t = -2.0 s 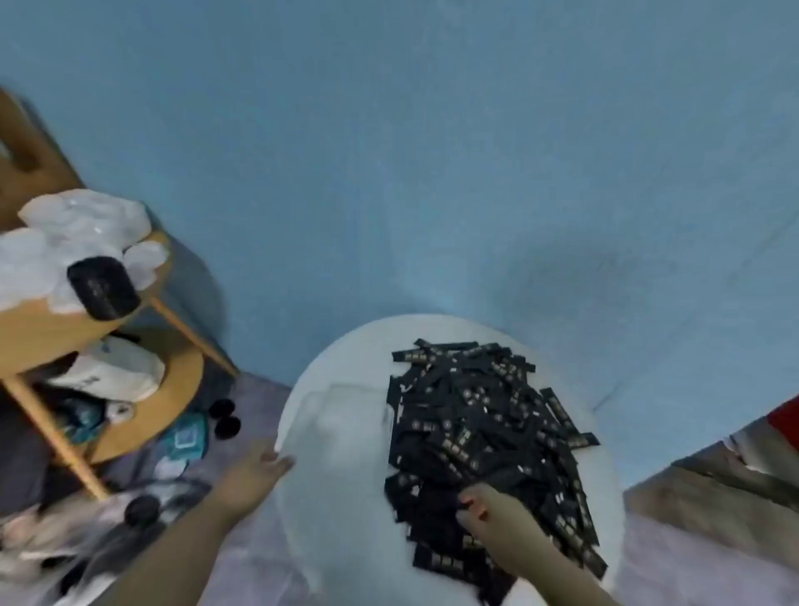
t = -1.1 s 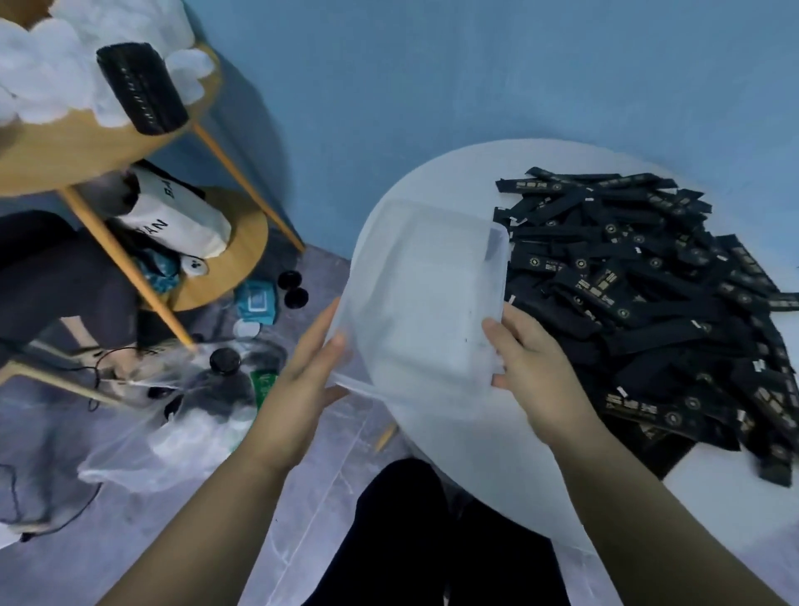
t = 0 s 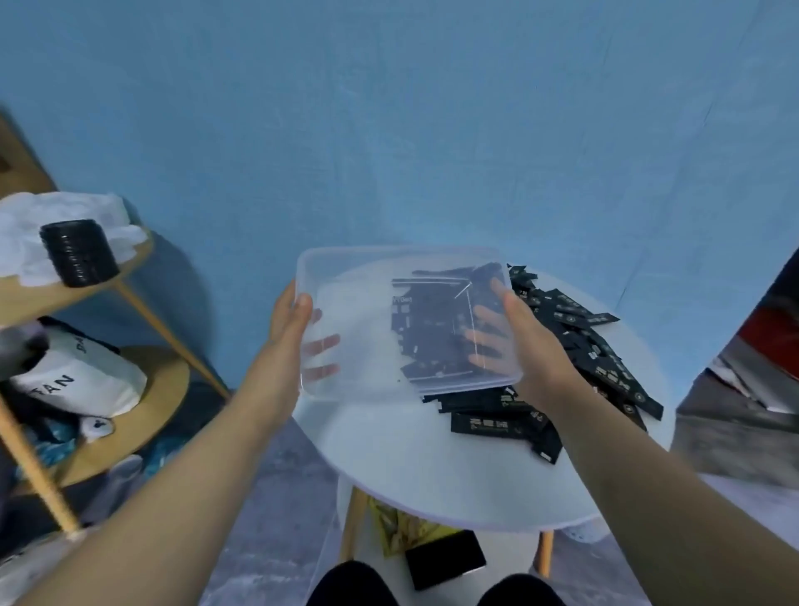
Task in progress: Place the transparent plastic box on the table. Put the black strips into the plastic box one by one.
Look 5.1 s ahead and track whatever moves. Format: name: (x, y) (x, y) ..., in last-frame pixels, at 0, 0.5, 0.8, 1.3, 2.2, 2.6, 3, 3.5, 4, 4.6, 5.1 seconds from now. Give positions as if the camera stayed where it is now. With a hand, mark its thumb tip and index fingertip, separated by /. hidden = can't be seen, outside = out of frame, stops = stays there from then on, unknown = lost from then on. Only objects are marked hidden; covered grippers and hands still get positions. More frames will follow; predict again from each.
transparent plastic box: (407, 322) (363, 344) (377, 335) (409, 305) (444, 303) (443, 302) (442, 302) (444, 303) (443, 309) (450, 313) (453, 313)
pile of black strips: (518, 354) (518, 354) (515, 353) (511, 357) (496, 362) (496, 340) stops
bunch of black strips: hidden hidden hidden hidden hidden (464, 417) (463, 419) (452, 429) (467, 295) (448, 248) (410, 315)
left hand: (310, 285)/(306, 275) (272, 330)/(269, 308) (288, 324)/(287, 307) (330, 295)/(320, 281) (377, 284)/(367, 272) (377, 284)/(368, 271) (376, 289)/(364, 276) (376, 292)/(362, 280) (373, 294)/(365, 278) (379, 300)/(368, 278) (390, 300)/(365, 270)
right hand: (504, 290)/(490, 275) (537, 375)/(549, 341) (504, 400)/(525, 369) (492, 420)/(495, 373) (563, 408)/(574, 373) (545, 399)/(533, 388) (465, 469)/(456, 402) (448, 444)/(460, 413) (445, 320)/(456, 329) (424, 226)/(425, 233) (385, 324)/(401, 300)

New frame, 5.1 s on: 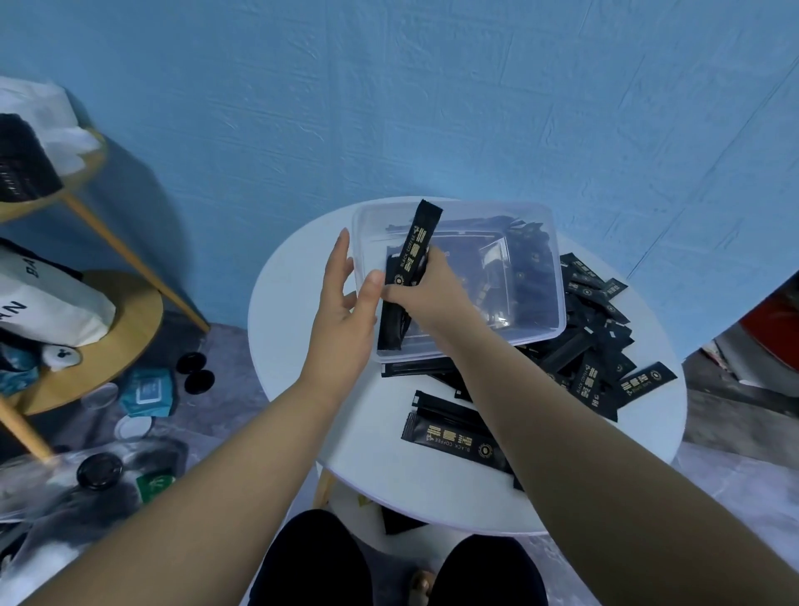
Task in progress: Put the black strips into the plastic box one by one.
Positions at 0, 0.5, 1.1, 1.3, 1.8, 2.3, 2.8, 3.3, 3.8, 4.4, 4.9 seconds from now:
transparent plastic box: (458, 277) (453, 283) (444, 288) (442, 289) (441, 287) (441, 288) (431, 287) (432, 287) (437, 288) stops
bunch of black strips: (407, 275) (385, 301) (366, 312) (371, 312) (360, 316) (363, 315) (359, 315) (359, 317) (356, 317) (353, 317) hidden
bunch of black strips: (459, 434) (459, 434) (459, 434) (459, 434) (459, 434) (459, 434) (459, 434) (431, 433) (420, 365) (389, 303) (390, 305)
left hand: (385, 262)/(355, 218) (359, 278)/(341, 237) (347, 301)/(327, 263) (347, 301)/(325, 262) (349, 300)/(325, 260) (347, 298)/(327, 259) (337, 297)/(314, 259) (340, 296)/(315, 257) (342, 296)/(319, 259) stops
right hand: (376, 285)/(397, 256) (388, 288)/(398, 249) (360, 309)/(362, 307) (379, 302)/(386, 300) (352, 311)/(366, 309) (355, 301)/(369, 293) (450, 486)/(444, 400) (415, 457)/(406, 404) (398, 375)/(394, 361) (382, 293)/(396, 269) (390, 280)/(389, 288)

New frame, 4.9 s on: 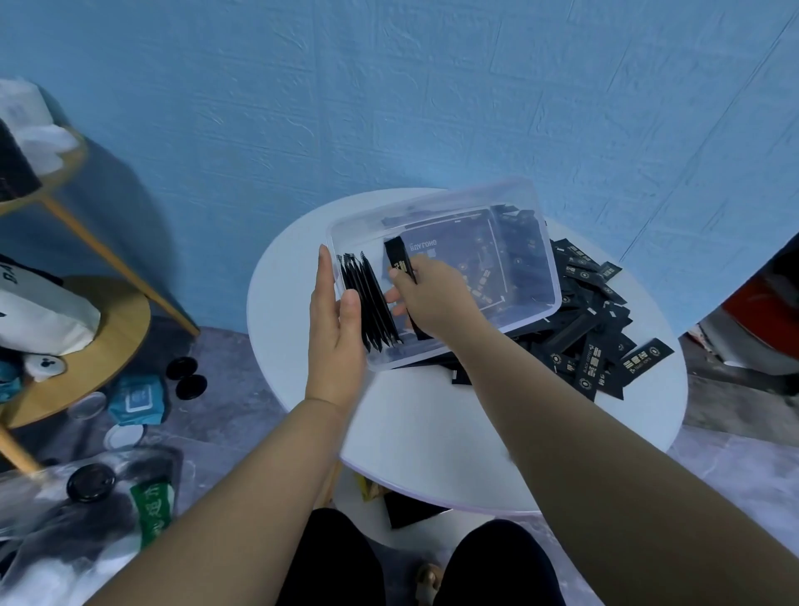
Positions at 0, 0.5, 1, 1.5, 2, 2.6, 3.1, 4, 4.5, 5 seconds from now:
transparent plastic box: (446, 271) (444, 271) (444, 272) (436, 273) (431, 271) (422, 259) (422, 261) (428, 265) (431, 265) (434, 266)
bunch of black strips: hidden hidden hidden hidden hidden (562, 428) (585, 445) (502, 388) (510, 377) (500, 318)
left hand: (351, 286)/(327, 244) (351, 288)/(324, 246) (352, 288)/(325, 246) (344, 284)/(314, 245) (340, 287)/(311, 250) (328, 271)/(303, 237) (332, 275)/(305, 241) (339, 280)/(310, 245) (340, 278)/(312, 242) (343, 275)/(318, 239)
right hand: (393, 266)/(391, 275) (384, 274)/(385, 271) (381, 290)/(384, 283) (523, 358)/(517, 348) (537, 429)/(542, 383) (535, 421)/(535, 367) (544, 457)/(550, 428) (462, 404)/(489, 347) (500, 387)/(517, 383) (484, 328)/(493, 337)

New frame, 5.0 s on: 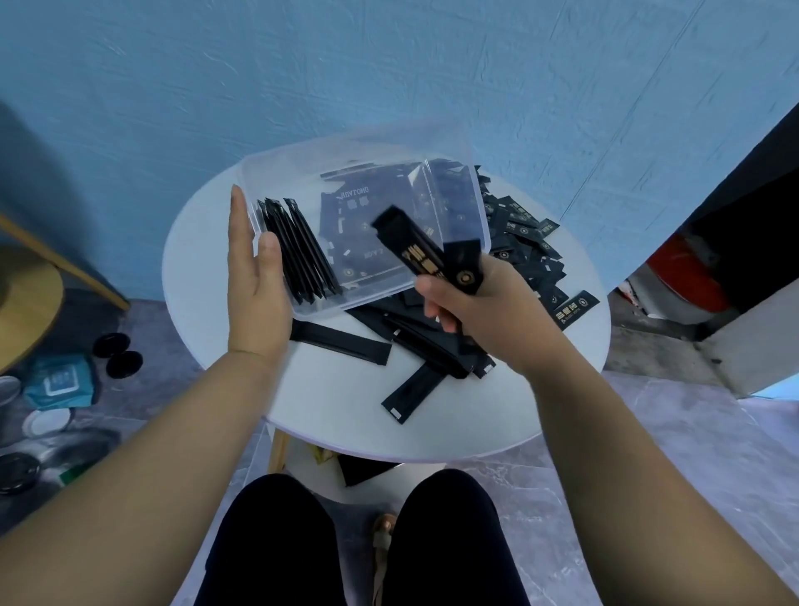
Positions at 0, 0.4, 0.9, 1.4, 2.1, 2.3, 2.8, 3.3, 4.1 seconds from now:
bunch of black strips: (431, 269) (363, 189) (345, 228) (345, 231) (351, 236) (352, 242) (331, 246) (327, 242) hidden
right hand: (415, 279)/(424, 288) (343, 198)/(348, 199) (348, 216)/(364, 233) (341, 227)/(345, 235) (337, 212)/(341, 228) (334, 220)/(344, 214) (327, 230)/(330, 227) (525, 306)/(548, 286) (501, 415)/(511, 344)

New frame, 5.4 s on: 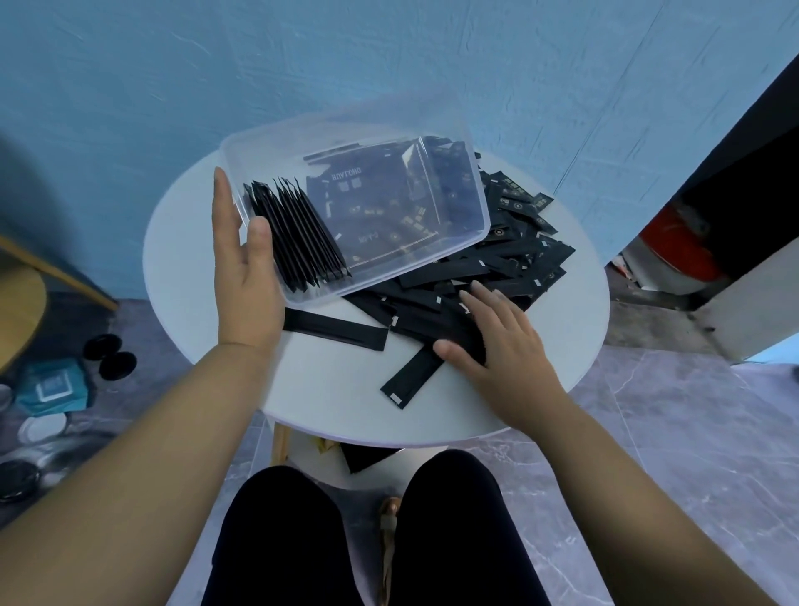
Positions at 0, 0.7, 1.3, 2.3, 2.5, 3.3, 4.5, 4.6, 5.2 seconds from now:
bunch of black strips: (464, 331) (506, 313) (444, 340) (452, 305) (464, 309) (356, 179) (351, 190) (347, 195) (361, 213)
left hand: (255, 213)/(211, 170) (255, 216)/(212, 176) (247, 213)/(203, 172) (239, 214)/(195, 173) (240, 217)/(197, 176) (256, 217)/(215, 173) stops
right hand: (428, 340)/(458, 287) (498, 330)/(504, 315) (404, 359)/(429, 283) (455, 346)/(463, 322) (465, 347)/(471, 318) (345, 200)/(357, 194) (347, 212)/(355, 222) (348, 211)/(359, 224) (347, 194)/(346, 212)

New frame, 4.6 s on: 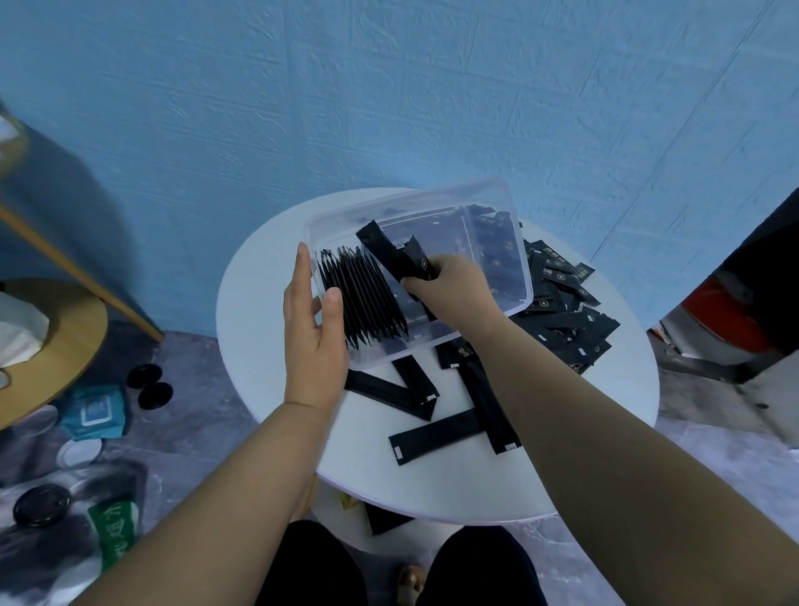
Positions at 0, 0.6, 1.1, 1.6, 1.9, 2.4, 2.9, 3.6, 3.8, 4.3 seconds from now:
transparent plastic box: (419, 270) (420, 271) (422, 270) (421, 270) (422, 271) (402, 264) (411, 271) (412, 273) (419, 277) (421, 276)
bunch of black strips: (404, 265) (417, 282) (415, 281) (422, 281) (404, 285) (386, 286) hidden hidden hidden hidden
bunch of black strips: hidden hidden hidden hidden hidden hidden (585, 344) (575, 368) (564, 391) (589, 394)
left hand: (332, 289)/(301, 246) (333, 290)/(302, 246) (334, 289)/(303, 245) (333, 290)/(304, 247) (332, 290)/(301, 245) (309, 287)/(279, 251) (319, 285)/(296, 247) (318, 286)/(295, 248) (326, 285)/(304, 245) (328, 287)/(307, 247)
right hand: (404, 280)/(412, 291) (406, 265)/(403, 280) (411, 274)/(415, 280) (414, 273)/(415, 265) (409, 271)/(406, 261) (498, 357)/(490, 338) (543, 373)/(527, 339) (558, 372)/(570, 341) (569, 390)/(566, 362) (573, 354)/(592, 337)

